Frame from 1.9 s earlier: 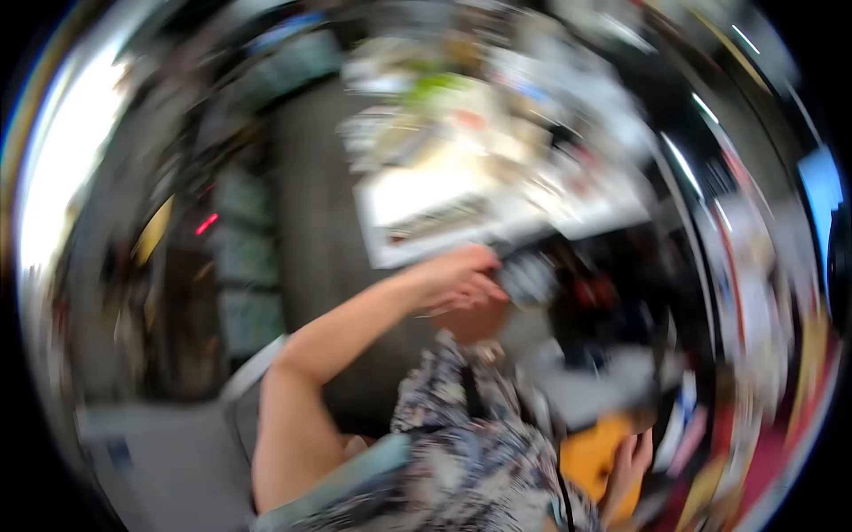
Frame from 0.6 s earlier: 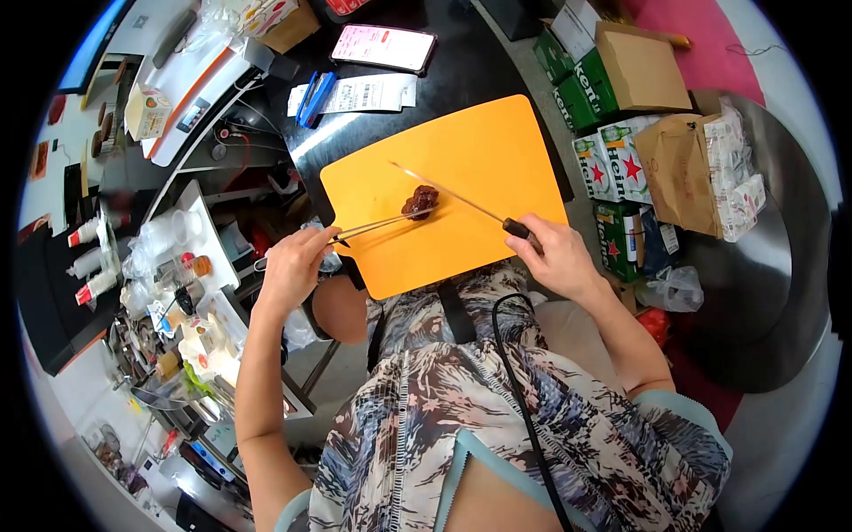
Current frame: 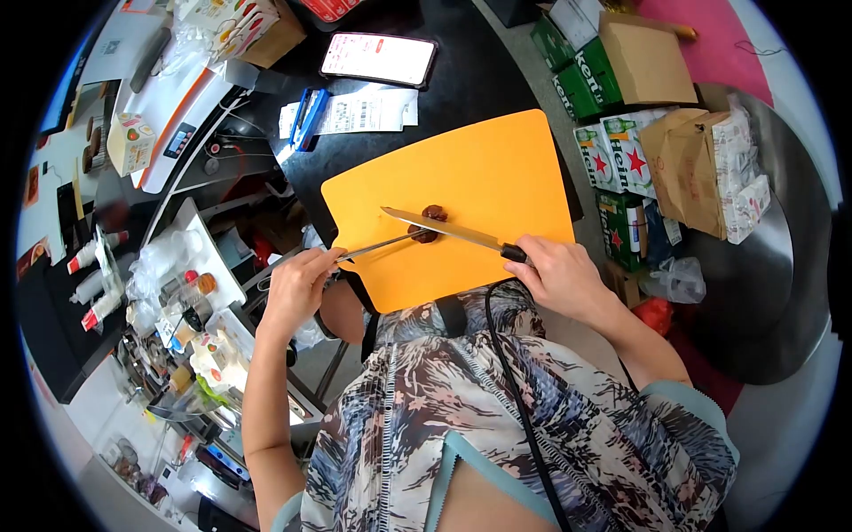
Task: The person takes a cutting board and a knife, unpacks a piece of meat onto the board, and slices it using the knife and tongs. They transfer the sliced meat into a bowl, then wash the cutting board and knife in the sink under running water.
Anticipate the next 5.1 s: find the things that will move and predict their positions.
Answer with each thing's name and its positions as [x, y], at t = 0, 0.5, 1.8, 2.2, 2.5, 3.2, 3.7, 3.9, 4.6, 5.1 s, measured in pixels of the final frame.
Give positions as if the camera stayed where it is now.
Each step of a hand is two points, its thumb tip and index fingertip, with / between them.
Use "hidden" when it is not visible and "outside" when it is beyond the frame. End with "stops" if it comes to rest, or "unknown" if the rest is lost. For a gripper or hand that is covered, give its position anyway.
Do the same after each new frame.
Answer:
metal tongs: [370, 247] [350, 291] [357, 306] [357, 308] stops
black-handled knife: [466, 235] [441, 277] [434, 301] [430, 302] [427, 300] [439, 309] [419, 296] [438, 303] [430, 309] [438, 313]
dark red meat: [427, 225] [408, 266] [411, 289] [411, 291] stops
left hand: [316, 288]/[332, 268] [306, 303]/[323, 286] [313, 328]/[328, 312] stops
right hand: [505, 285]/[520, 274] [488, 307]/[505, 295] [473, 342]/[493, 335] [468, 343]/[489, 338] [468, 342]/[488, 336] [475, 343]/[495, 337] [466, 332]/[482, 324] [474, 332]/[492, 327] [475, 343]/[490, 334] [477, 343]/[492, 334]

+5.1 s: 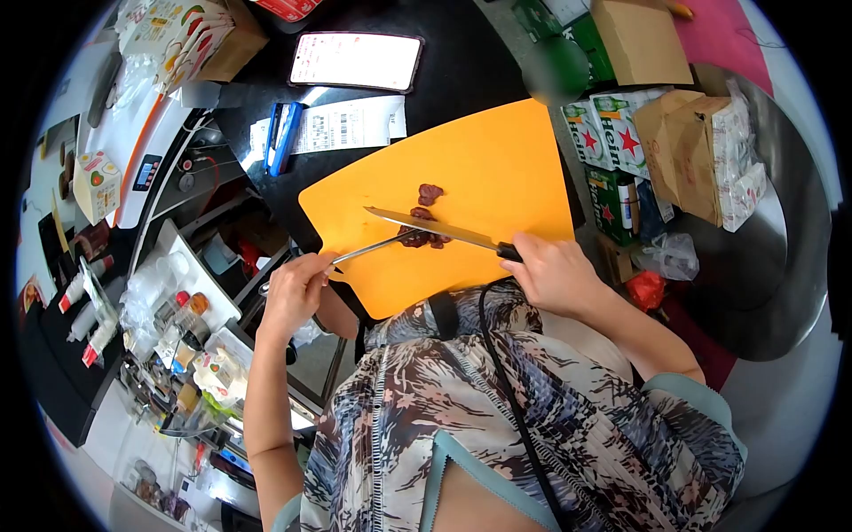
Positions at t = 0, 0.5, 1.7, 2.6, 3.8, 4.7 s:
metal tongs: [362, 250] [365, 254] [362, 261] [363, 264] [369, 266] [361, 265]
black-handled knife: [458, 234] [449, 233] [442, 224] [444, 246] [464, 250] [453, 247]
right hand: [505, 263]/[520, 252] [502, 263]/[519, 252] [487, 252]/[502, 240] [497, 278]/[514, 267] [503, 275]/[520, 264] [502, 276]/[521, 266]

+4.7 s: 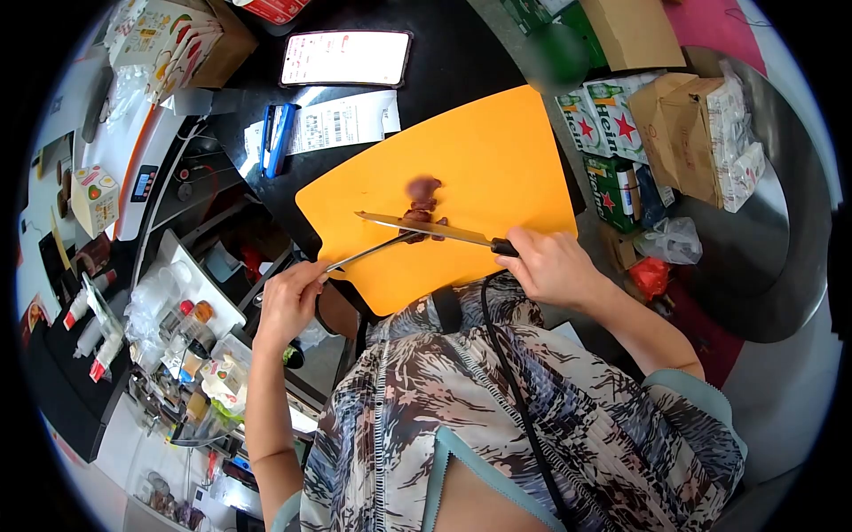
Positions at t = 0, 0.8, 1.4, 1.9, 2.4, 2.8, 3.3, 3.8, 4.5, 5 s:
right hand: [502, 259]/[521, 248] [493, 262]/[511, 248] [491, 255]/[509, 243] [485, 246]/[498, 232] [498, 260]/[515, 247] [503, 263]/[519, 250] [489, 262]/[506, 250] [484, 254]/[500, 244] [512, 264]/[523, 252] [508, 265]/[521, 253]

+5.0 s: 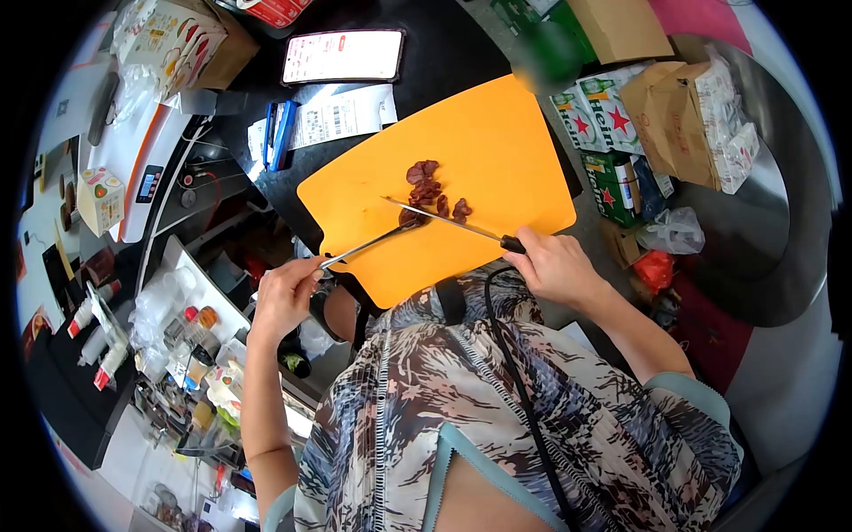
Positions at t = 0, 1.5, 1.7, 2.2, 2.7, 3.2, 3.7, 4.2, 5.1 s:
black-handled knife: [466, 226] [451, 224] [451, 222] [460, 236] [454, 232] [457, 226] [448, 227] [449, 231] [428, 223]
right hand: [511, 256]/[524, 244] [502, 252]/[520, 240] [502, 251]/[521, 238] [510, 264]/[528, 253] [503, 254]/[517, 240] [501, 249]/[515, 236] [498, 253]/[514, 238] [500, 254]/[516, 240] [480, 245]/[495, 229]

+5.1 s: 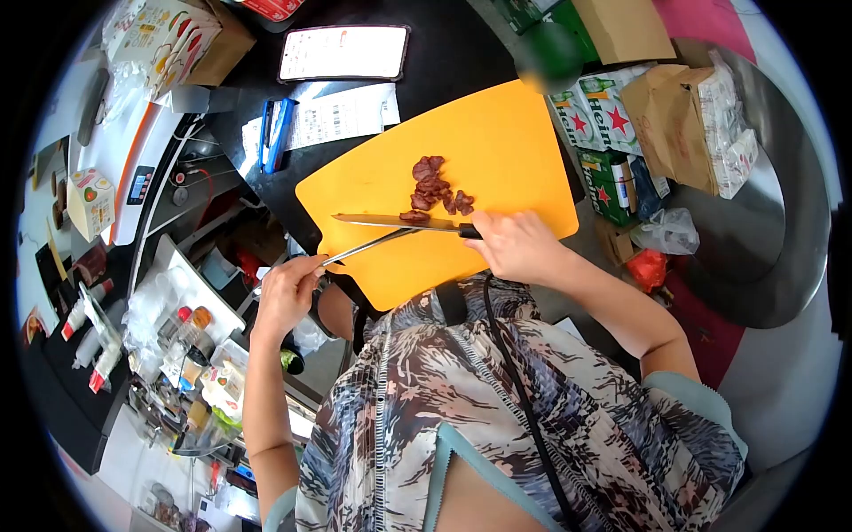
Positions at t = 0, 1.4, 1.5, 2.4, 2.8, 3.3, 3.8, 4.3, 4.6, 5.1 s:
black-handled knife: [423, 223] [451, 241] [450, 241] [452, 237] [455, 237] [439, 231] [460, 226] [450, 231] stops
right hand: [476, 246]/[491, 229] [501, 267]/[517, 251] [499, 267]/[516, 251] [503, 260]/[519, 247] [501, 254]/[516, 240] [498, 250]/[512, 236] [506, 245]/[519, 230] [502, 253]/[515, 238] stops

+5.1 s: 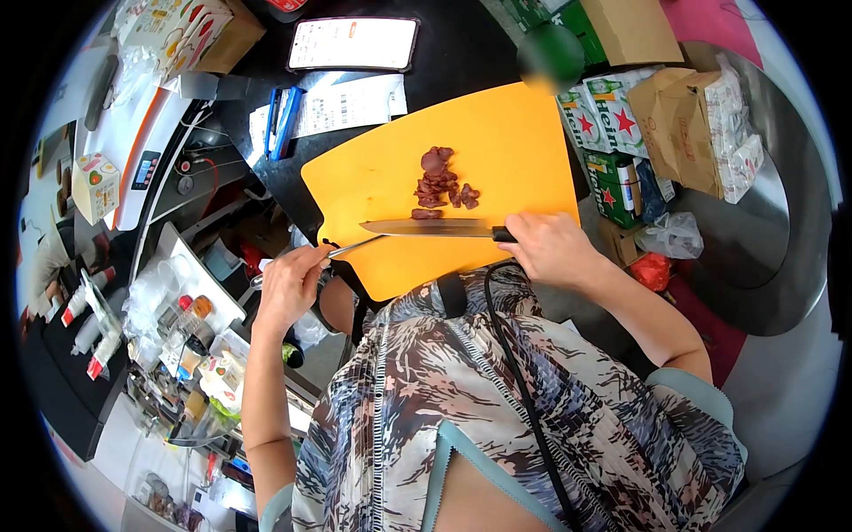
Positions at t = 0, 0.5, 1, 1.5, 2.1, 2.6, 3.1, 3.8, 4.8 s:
metal tongs: [357, 245] [356, 243] [358, 243] [360, 244] [357, 240] [357, 240] [360, 238] [352, 233] [323, 266]
black-handled knife: [451, 227] [441, 224] [458, 222] [451, 213] [447, 227] [449, 226] [453, 221] [448, 207] [437, 180]
dark red meat: [438, 184] [437, 182] [436, 183] [439, 185] [439, 185] [438, 185] [439, 186] [427, 187] [376, 198]
left hand: [319, 263]/[325, 252] [317, 263]/[325, 250] [317, 261]/[325, 249] [320, 263]/[324, 251] [321, 258]/[324, 248] [319, 258]/[323, 247] [323, 256]/[328, 245] [320, 254]/[322, 243] [327, 300]/[311, 286]
right hand: [503, 247]/[518, 233] [498, 242]/[512, 228] [503, 241]/[518, 228] [503, 241]/[519, 231] [498, 248]/[513, 236] [500, 245]/[514, 234] [501, 244]/[514, 231] [486, 236]/[500, 222] [479, 206]/[486, 194]

